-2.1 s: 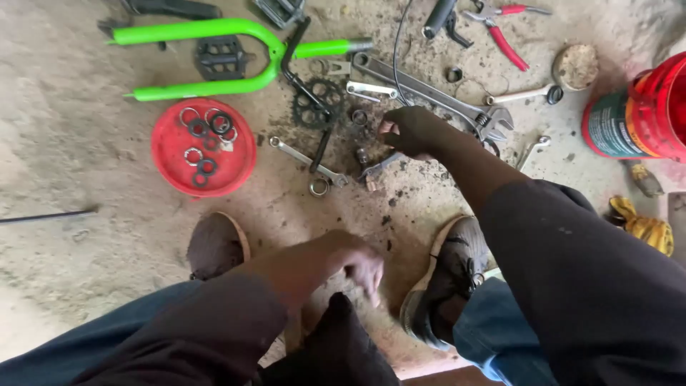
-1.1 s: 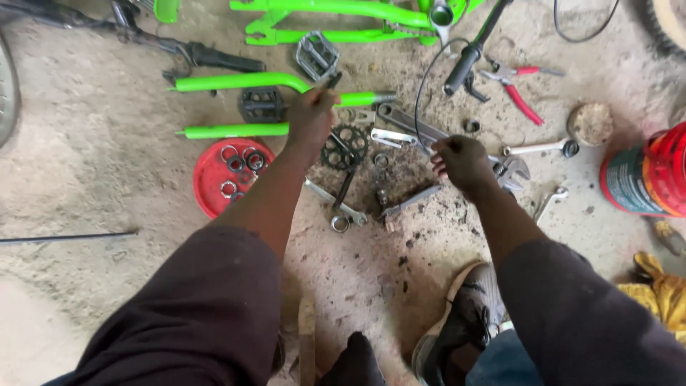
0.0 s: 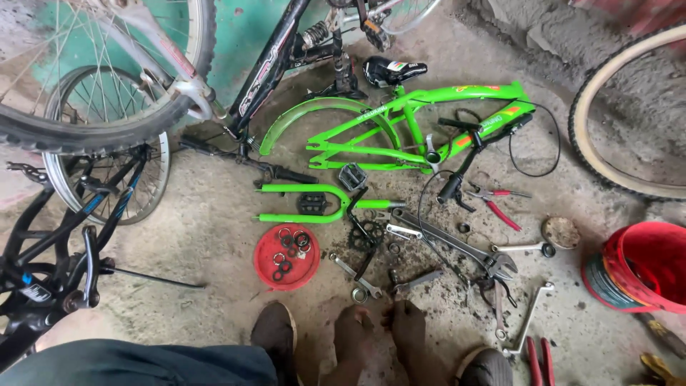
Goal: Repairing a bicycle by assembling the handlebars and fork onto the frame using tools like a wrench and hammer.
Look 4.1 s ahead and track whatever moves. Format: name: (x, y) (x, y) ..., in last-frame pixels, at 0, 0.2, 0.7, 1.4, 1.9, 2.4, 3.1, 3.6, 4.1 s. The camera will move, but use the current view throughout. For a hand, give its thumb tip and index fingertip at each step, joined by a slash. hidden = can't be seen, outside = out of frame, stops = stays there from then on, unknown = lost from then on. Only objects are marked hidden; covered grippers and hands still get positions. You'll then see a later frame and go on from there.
left hand: (363, 320)/(367, 315) (356, 308)/(354, 308) (364, 308)/(367, 313) (383, 292)/(377, 293) (401, 302)/(400, 309) (398, 294)/(403, 299) (363, 282)/(363, 282) unknown
right hand: (398, 304)/(388, 313) (409, 298)/(403, 301) (393, 276)/(388, 274) (395, 291)/(390, 296) (380, 258)/(379, 257) (481, 174)/(499, 181) (396, 285)/(399, 274) unknown

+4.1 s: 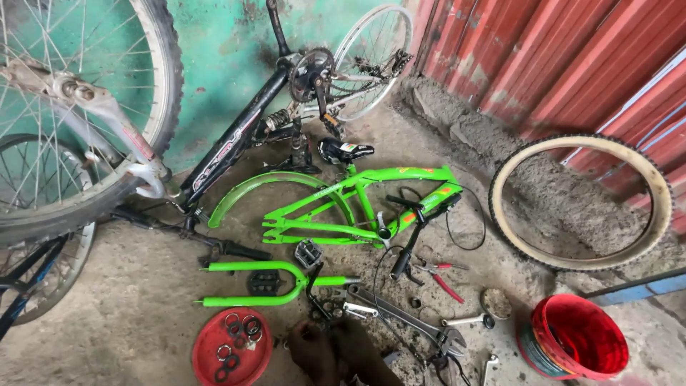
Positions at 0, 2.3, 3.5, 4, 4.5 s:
green bicycle frame: (362, 199) (378, 197) (369, 207) (370, 199) (370, 199)
black handlebar with stem: (420, 221) (420, 221) (427, 226) (439, 220) (373, 278)
left hand: (304, 339)/(305, 337) (305, 239)/(291, 224) (297, 234)/(284, 221) (425, 246)/(418, 240) (401, 284)/(398, 279)
right hand: (330, 328)/(330, 329) (370, 304)/(365, 314) (418, 263)/(397, 267) unknown

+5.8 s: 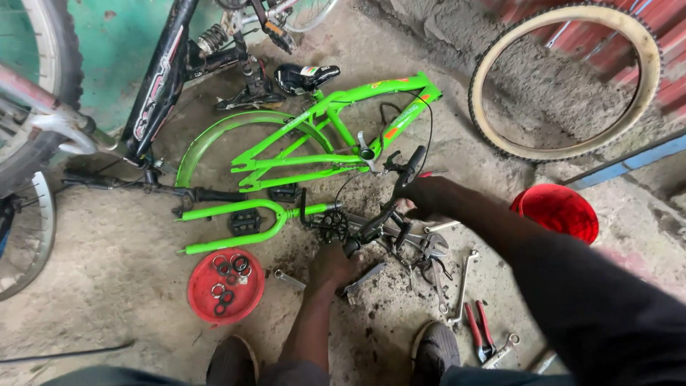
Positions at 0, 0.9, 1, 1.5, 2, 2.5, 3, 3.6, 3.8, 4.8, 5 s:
black handlebar with stem: (390, 208) (386, 191) (386, 189) (404, 187) (379, 178) (386, 184) stops
silver folding hex key set: (357, 229) (357, 229) (357, 229) (357, 229) (357, 229) (385, 225) (417, 225) (408, 206) (399, 210) (384, 226) (387, 229)
left hand: (356, 255)/(342, 253) (355, 245)/(347, 247) (353, 244)/(348, 243) (360, 218)/(363, 220) (316, 213)/(314, 214) (324, 221)/(319, 223) (385, 220)/(399, 219) (405, 218)/(400, 222) (393, 221)/(388, 225) (371, 229)/(365, 227) (346, 201)/(339, 192)
right hand: (409, 214)/(397, 201) (343, 197)/(362, 217) (346, 206)/(357, 212) (426, 215)/(435, 209) (378, 241)/(374, 235) (394, 236)/(397, 235) (426, 249)/(426, 236) (413, 221)/(404, 228) (405, 219)/(399, 227) (372, 244)/(372, 245) (375, 217)/(368, 224)

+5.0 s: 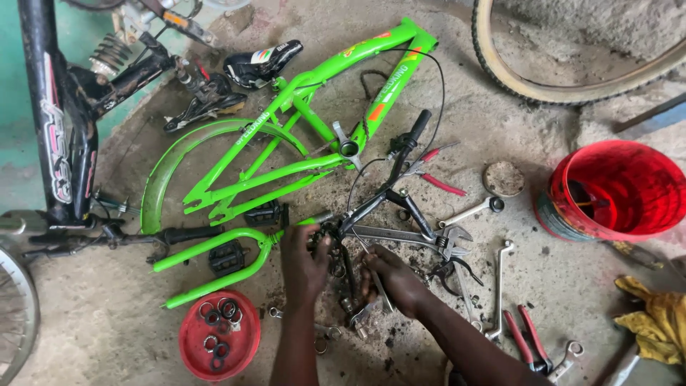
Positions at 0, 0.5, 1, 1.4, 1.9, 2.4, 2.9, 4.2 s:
black handlebar with stem: (385, 192) (385, 195) (388, 193) (393, 190) (400, 188) (403, 188) (401, 186) (405, 199)
silver folding hex key set: (379, 287) (357, 282) (360, 283) (364, 282) (390, 272) (384, 278) hidden (422, 263)
left hand: (327, 241)/(317, 230) (333, 236)/(334, 222) (330, 240)/(331, 231) (336, 241)/(336, 228) (335, 225)/(349, 220) (345, 231)/(356, 215) (376, 257)/(371, 233) (369, 267)/(356, 255)
right hand: (369, 255)/(361, 266) (351, 245)/(352, 250) (353, 246)/(356, 251) (358, 242)/(359, 249) (380, 231)/(380, 242) (377, 234)/(379, 242) (391, 239)/(397, 242) (411, 265)/(413, 267)

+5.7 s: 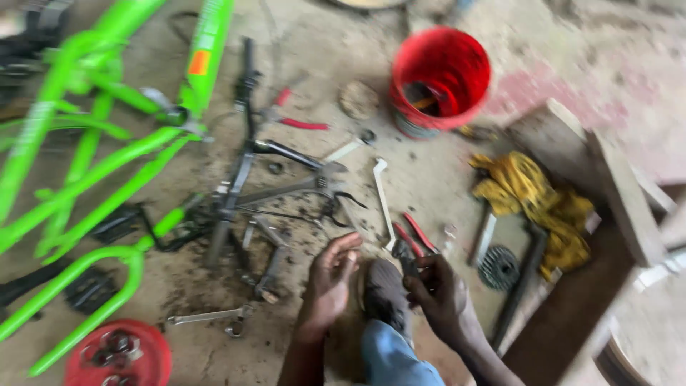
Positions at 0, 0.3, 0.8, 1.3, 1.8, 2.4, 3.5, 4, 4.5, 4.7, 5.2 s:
black handlebar with stem: (252, 148) (252, 148) (252, 148) (268, 181) (300, 207) (265, 157) (229, 169) (239, 171) (253, 179) stops
loose black brake lever: (413, 268) (299, 238) (158, 297) (153, 309) (193, 282) (174, 289) (146, 278) (183, 305) (205, 314) (210, 308) hidden
left hand: (356, 258)/(358, 236) (251, 252)/(247, 225) (130, 297)/(135, 270) (128, 314)/(134, 297) (158, 284)/(170, 271) (144, 290)/(164, 276) (145, 290)/(129, 278) (179, 315)/(174, 310) (203, 315)/(190, 313) (194, 314)/(188, 309) (204, 273)/(198, 270)
right hand: (411, 284)/(416, 270) (321, 261)/(311, 246) (235, 241)/(236, 239) (251, 186)/(273, 183) (306, 221)/(324, 228) (245, 177)/(238, 190) (235, 207)/(258, 218) (253, 185)/(274, 196) (277, 192)/(292, 188) (294, 187)/(301, 171) (340, 269)/(342, 265)

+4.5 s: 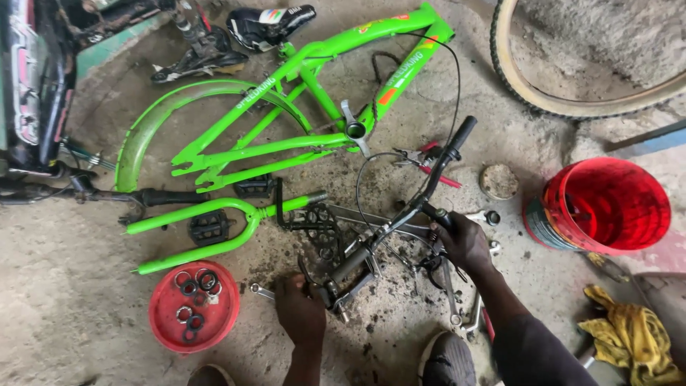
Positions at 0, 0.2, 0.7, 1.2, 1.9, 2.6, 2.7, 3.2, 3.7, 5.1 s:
silver folding hex key set: (372, 261) (372, 261) (372, 261) (372, 261) (386, 263) (432, 285) (434, 289) (413, 307) (430, 329) (521, 268)
left hand: (311, 289)/(303, 280) (309, 285)/(308, 277) (337, 257)/(336, 252) (338, 253)/(342, 247) (330, 259)/(335, 256) (417, 305)/(420, 299) (420, 302)/(414, 300) (406, 286)/(397, 296) (406, 312)/(414, 319) (370, 268)/(372, 264)
right hand: (434, 228)/(446, 232) (464, 238)/(479, 228) (451, 333)/(453, 329) (434, 342)/(438, 340) (381, 272)/(391, 264) (430, 296)/(427, 278) (432, 298)/(425, 277) (413, 315)/(403, 321) (453, 302)/(434, 299) (478, 256)/(474, 266)

